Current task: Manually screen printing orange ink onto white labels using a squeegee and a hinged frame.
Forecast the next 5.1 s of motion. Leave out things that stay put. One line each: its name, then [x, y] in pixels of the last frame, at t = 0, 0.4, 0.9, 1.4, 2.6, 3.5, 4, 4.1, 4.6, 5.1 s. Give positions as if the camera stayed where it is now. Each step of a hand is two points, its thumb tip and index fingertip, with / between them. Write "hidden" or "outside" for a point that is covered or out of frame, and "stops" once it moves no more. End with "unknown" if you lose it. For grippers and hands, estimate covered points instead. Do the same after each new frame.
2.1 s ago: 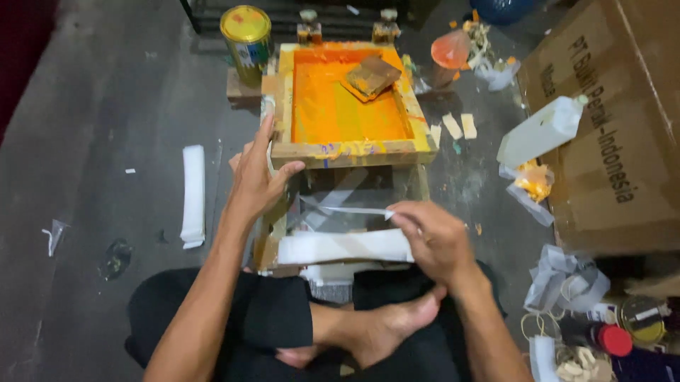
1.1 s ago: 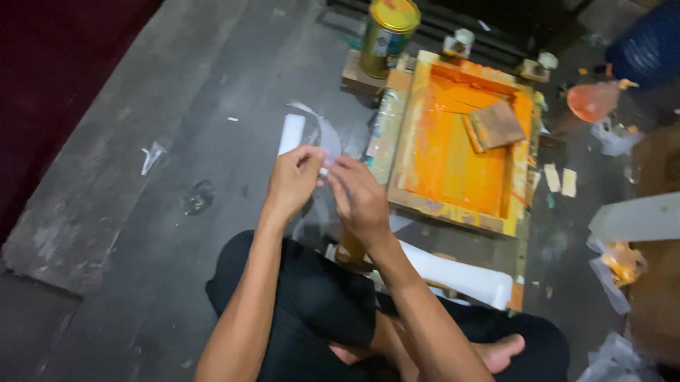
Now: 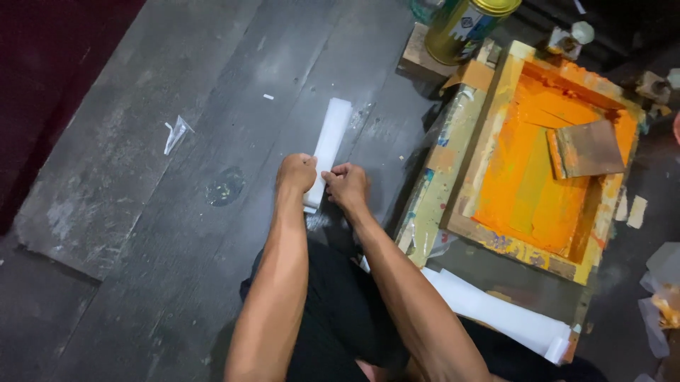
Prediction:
wooden screen printing frame with orange ink: [544, 164] [544, 164] [544, 164] [544, 164] [544, 164] [535, 187] [546, 174] [558, 172] [590, 152] [599, 147]
wooden squeegee: [585, 151] [585, 151] [617, 195] [650, 273] outside stops
white label strip: [328, 149] [333, 179] stops
white label strip: [499, 313] [499, 313] [499, 313] [499, 313] [505, 339] [542, 331] [549, 309] [554, 303] [498, 247] [525, 230]
left hand: [311, 160]/[312, 162] [477, 182]/[485, 171] [513, 193]/[518, 183] [496, 207]/[492, 182] [454, 300]/[455, 301] [468, 257]/[458, 222] [471, 240]/[451, 211] [486, 233]/[463, 203] [538, 194]/[506, 168] [558, 179]/[525, 153]
right hand: [326, 175]/[334, 173] [528, 186]/[532, 179] [588, 198]/[610, 197] [585, 253]/[614, 248] [536, 345]/[546, 336] [598, 365]/[594, 362] [579, 360]/[584, 336] [565, 351]/[580, 324] [510, 295]/[494, 272] [500, 273]/[497, 251]

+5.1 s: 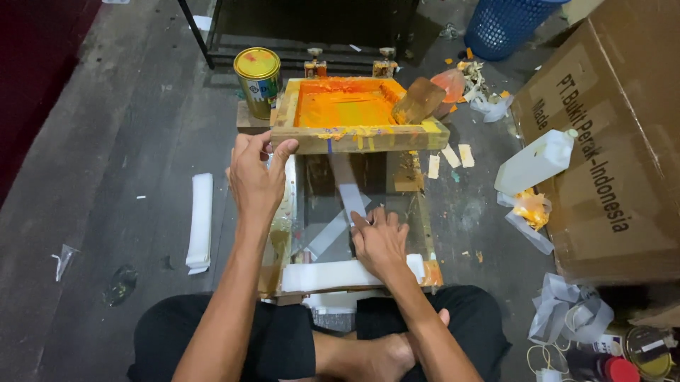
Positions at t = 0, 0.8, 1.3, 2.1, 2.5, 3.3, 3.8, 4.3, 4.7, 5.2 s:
wooden screen printing frame with orange ink: [351, 111] [353, 110] [353, 112] [352, 111] [352, 111] [353, 111] [352, 129] [351, 164] [345, 148] [345, 148]
wooden squeegee: [419, 102] [419, 102] [419, 102] [419, 102] [419, 102] [419, 102] [419, 102] [419, 102] [401, 187] [348, 117]
left hand: [294, 139]/[279, 134] [294, 135]/[279, 133] [292, 136]/[278, 133] [292, 136]/[276, 135] [292, 136]/[276, 135] [291, 137]/[274, 136] [299, 175]/[280, 168] [304, 234]/[289, 223] [321, 192]/[287, 183] [330, 136]/[316, 111]
right hand: [354, 230]/[352, 217] [354, 231]/[349, 219] [355, 230]/[349, 217] [354, 228]/[350, 217] [354, 227]/[349, 216] [353, 227]/[349, 215] [373, 235]/[358, 225] [381, 238]/[367, 228] [393, 205]/[416, 197] [359, 128]/[356, 119]

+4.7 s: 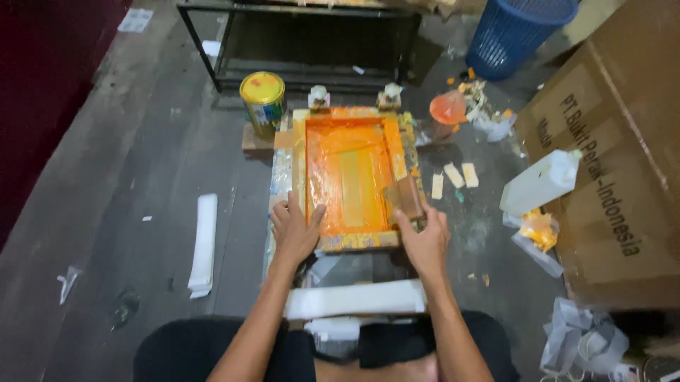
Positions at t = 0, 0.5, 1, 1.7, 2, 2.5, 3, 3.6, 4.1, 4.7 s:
wooden squeegee: [404, 199] [350, 131] [345, 161] [347, 175] [345, 150] [347, 188] [349, 205] [348, 170] [346, 165] [351, 193]
left hand: [324, 203]/[291, 194] [333, 147]/[320, 123] [322, 173]/[328, 167] [323, 183]/[331, 177] [322, 161]/[329, 152] [326, 197]/[328, 199] [326, 213]/[327, 211] [325, 178]/[332, 169] [321, 174]/[327, 170] [333, 208]/[329, 201]
right hand: [397, 216]/[420, 208] [362, 139]/[359, 131] [358, 175]/[357, 157] [363, 177]/[354, 173] [364, 156]/[356, 154] [365, 198]/[362, 187] [357, 216]/[363, 207] [364, 170]/[359, 168] [364, 173]/[361, 171] [367, 205]/[369, 196]

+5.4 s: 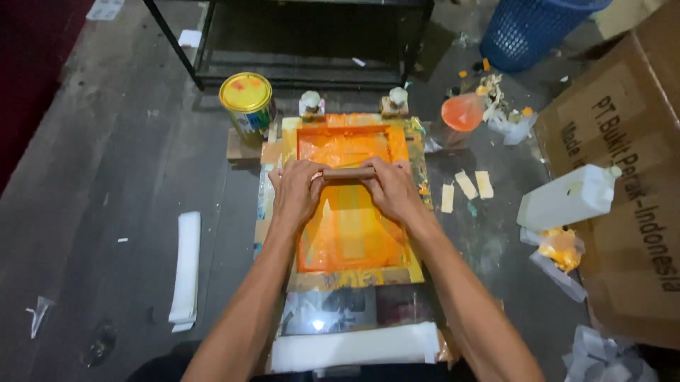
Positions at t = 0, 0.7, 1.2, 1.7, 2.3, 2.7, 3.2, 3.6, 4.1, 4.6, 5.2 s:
wooden squeegee: [347, 174] [352, 209] [350, 170] [352, 197] [352, 196] [347, 172] [353, 216] [356, 232] [350, 155] [352, 196] [356, 229]
left hand: [322, 180]/[327, 174] [323, 217]/[327, 212] [322, 175]/[331, 170] [324, 203]/[327, 203] [328, 200]/[330, 197] [320, 178]/[327, 176] [325, 222]/[329, 215] [327, 239]/[331, 232] [322, 161]/[330, 155] [322, 201]/[328, 200] [328, 238]/[332, 230]
right hand: [368, 178]/[365, 177] [369, 216]/[371, 214] [374, 174]/[366, 169] [377, 200]/[371, 197] [380, 203]/[371, 196] [371, 176]/[365, 173] [378, 219]/[370, 214] [376, 237]/[375, 235] [376, 157]/[366, 152] [375, 201]/[370, 194] [379, 238]/[377, 230]

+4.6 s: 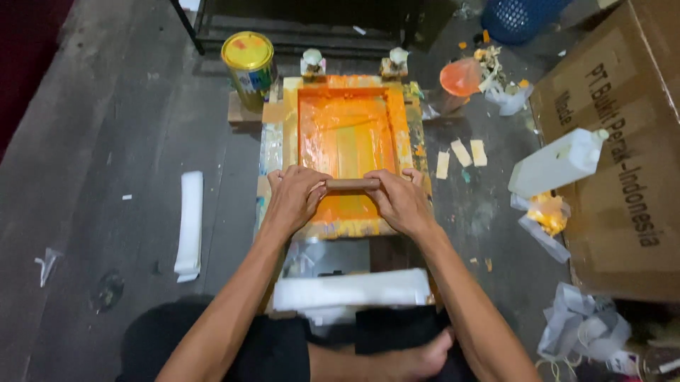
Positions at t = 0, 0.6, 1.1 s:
wooden squeegee: [352, 185] [355, 215] [349, 143]
left hand: [323, 189]/[328, 188] [328, 223]/[333, 216] [323, 146]/[330, 143]
right hand: [373, 190]/[369, 183] [377, 224]/[376, 216] [373, 149]/[367, 145]

